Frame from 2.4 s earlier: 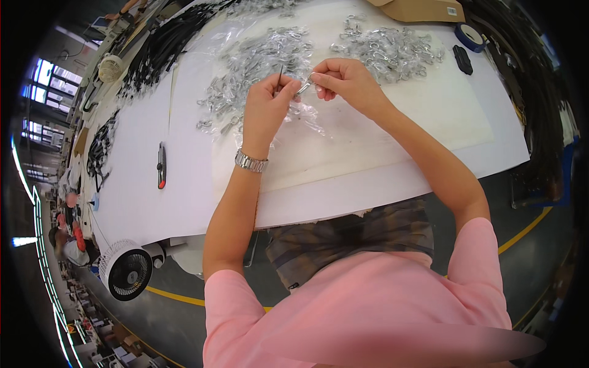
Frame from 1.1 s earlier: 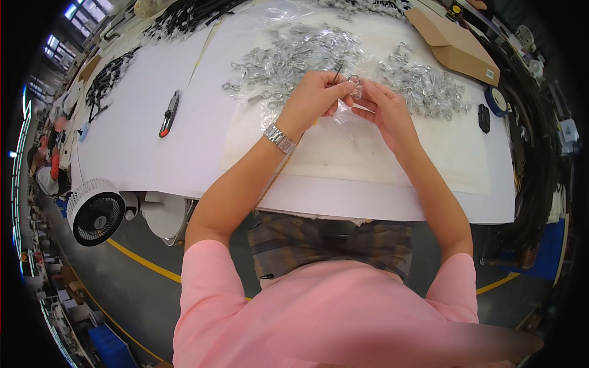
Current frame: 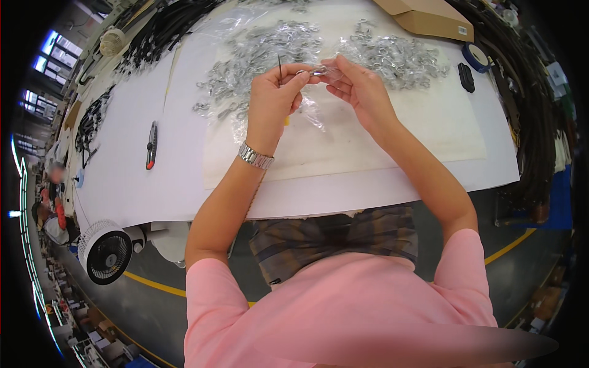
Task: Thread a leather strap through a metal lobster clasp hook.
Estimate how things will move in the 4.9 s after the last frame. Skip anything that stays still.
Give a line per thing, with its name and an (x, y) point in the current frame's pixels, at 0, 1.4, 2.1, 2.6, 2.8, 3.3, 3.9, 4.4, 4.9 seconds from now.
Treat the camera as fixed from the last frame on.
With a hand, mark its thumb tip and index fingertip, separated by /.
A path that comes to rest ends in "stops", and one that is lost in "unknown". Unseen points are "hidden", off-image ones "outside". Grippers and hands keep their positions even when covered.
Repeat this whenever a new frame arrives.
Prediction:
thin pointed tool with yellow end and cord: (281, 74) (295, 75) (315, 84) (273, 55) (262, 64) (307, 63) (326, 66) (293, 80) (310, 79)
metal lobster clasp with clear wrapper: (313, 73) (311, 87) (314, 83) hidden hidden hidden hidden hidden hidden
metal lobster clasp with clear wrapper: hidden hidden hidden hidden hidden (328, 90) (342, 84) (319, 97) (331, 72)
left hand: (310, 72)/(313, 70) (312, 80)/(312, 81) (312, 87)/(322, 81) (277, 61)/(287, 60) (272, 62)/(282, 67) (313, 78)/(306, 84) (326, 78)/(324, 81) (312, 80)/(305, 96) (338, 88)/(335, 81)
right hand: (342, 57)/(326, 63) (316, 95)/(316, 102) (323, 85)/(321, 98) (368, 48)/(353, 50) (290, 101)/(298, 93) (322, 74)/(320, 81) (347, 77)/(340, 82) (315, 103)/(329, 111) (332, 71)/(324, 74)

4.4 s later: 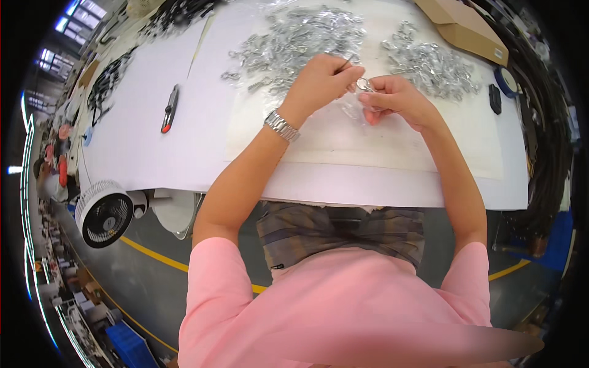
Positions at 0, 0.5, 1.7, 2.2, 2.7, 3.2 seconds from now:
thin pointed tool with yellow end and cord: (343, 65) (362, 69) (353, 71) (339, 59) (337, 60) (345, 66)
metal lobster clasp with clear wrapper: (366, 88) (383, 67) (380, 77) (363, 63) (370, 67) (380, 68)
left hand: (363, 70)/(352, 84) (389, 84)/(385, 77) (379, 84)/(379, 90) (370, 66)/(369, 72) (370, 64)/(369, 68) (376, 71)/(371, 79)
right hand: (363, 94)/(373, 105) (385, 66)/(375, 67) (400, 63)/(380, 66) (407, 60)/(389, 59) (401, 62)/(382, 60) (396, 64)/(376, 63)

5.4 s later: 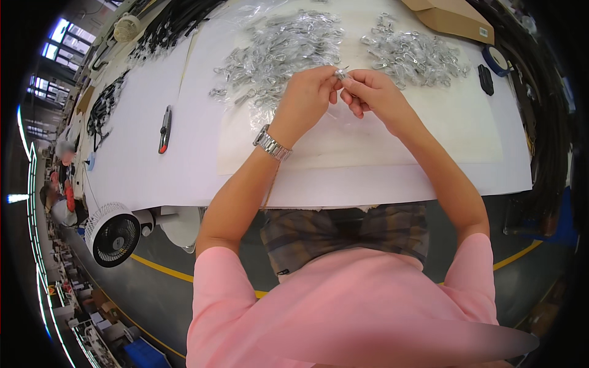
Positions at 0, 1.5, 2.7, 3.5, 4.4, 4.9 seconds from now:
thin pointed tool with yellow end and cord: hidden (312, 60) (331, 78) (339, 85) (351, 73) (339, 81)
metal lobster clasp with clear wrapper: hidden (338, 66) (352, 93) (361, 96) (358, 68) (361, 76)
left hand: (335, 77)/(344, 75) (327, 64)/(327, 78) (346, 81)/(338, 101) (348, 88)/(338, 96) (364, 76)/(361, 86) (360, 79)/(362, 91)
right hand: (347, 80)/(343, 92) (353, 59)/(350, 66) (354, 89)/(359, 95) (356, 96)/(358, 103) (362, 56)/(347, 64) (373, 45)/(348, 53)

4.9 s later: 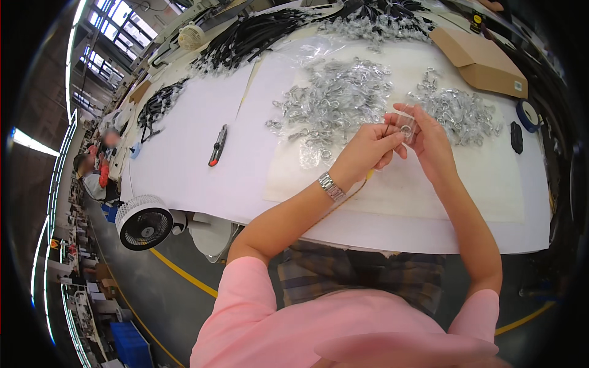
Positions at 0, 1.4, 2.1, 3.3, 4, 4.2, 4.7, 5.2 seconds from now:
thin pointed tool with yellow end and cord: (385, 134) (364, 114) (374, 116) (347, 106) (383, 127) (389, 122) (346, 87) hidden
metal lobster clasp with clear wrapper: (404, 132) (390, 117) (398, 122) (393, 125) (392, 126) (389, 126) hidden hidden
left hand: (403, 134)/(404, 146) (388, 117)/(390, 114) (396, 120)/(400, 116) (365, 104)/(374, 102) (391, 133)/(402, 127) (387, 130)/(394, 119) (349, 90)/(359, 91) (358, 97)/(358, 108)
right hand: (417, 104)/(396, 108) (418, 108)/(403, 110) (407, 116)/(393, 111) (399, 126)/(392, 136) (399, 126)/(396, 137) (392, 132)/(392, 146) (382, 121)/(386, 115) (394, 118)/(390, 117)

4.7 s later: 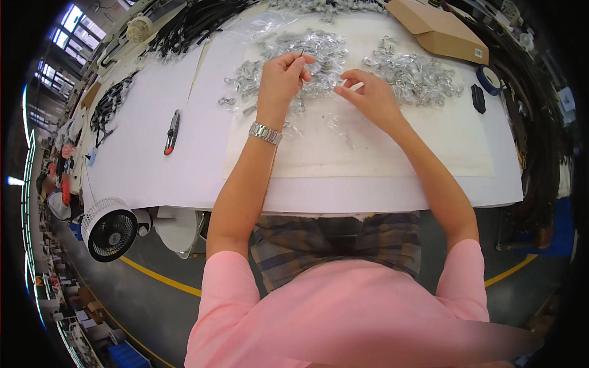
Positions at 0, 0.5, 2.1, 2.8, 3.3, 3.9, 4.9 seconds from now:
thin pointed tool with yellow end and cord: (301, 55) hidden (328, 77) (328, 74) (338, 87) (324, 82) (328, 81)
metal lobster clasp with clear wrapper: hidden (347, 87) (351, 95) (360, 100) (355, 94) (342, 81) (343, 79)
left hand: (304, 57)/(314, 59) (314, 65)/(314, 76) (340, 80)/(333, 90) (346, 80)/(340, 84) (357, 92)/(359, 100) (350, 86)/(350, 92) (345, 82)/(341, 73)
right hand: (339, 86)/(343, 81) (353, 82)/(348, 82) (348, 109)/(347, 111) (357, 88)/(352, 98) (364, 71)/(347, 79) (377, 64)/(361, 72) (369, 68)/(353, 69)

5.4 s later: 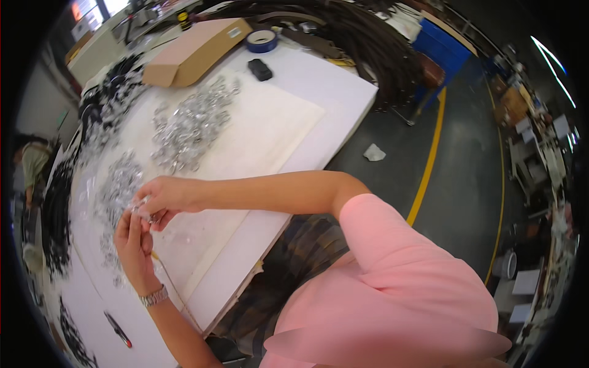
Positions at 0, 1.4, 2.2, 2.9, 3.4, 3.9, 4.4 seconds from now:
thin pointed tool with yellow end and cord: (140, 219) (153, 192) (118, 200) (130, 209) (148, 185) (148, 182) (159, 167)
metal lobster clasp with clear wrapper: (141, 210) (150, 194) hidden hidden hidden hidden hidden
metal lobster clasp with clear wrapper: hidden hidden (162, 188) (156, 186) (179, 170) (170, 164) (179, 150)
left hand: (133, 213)/(138, 206) (152, 198)/(158, 188) (120, 199)/(129, 195) (132, 202)/(131, 197) (162, 185)/(162, 198) (164, 187)/(168, 190) (171, 177)/(174, 190)
right hand: (142, 212)/(139, 213) (156, 195)/(165, 201) (160, 196)/(166, 179) (161, 180)/(158, 176) (179, 160)/(174, 160) (172, 144)/(166, 139) (180, 141)/(182, 145)

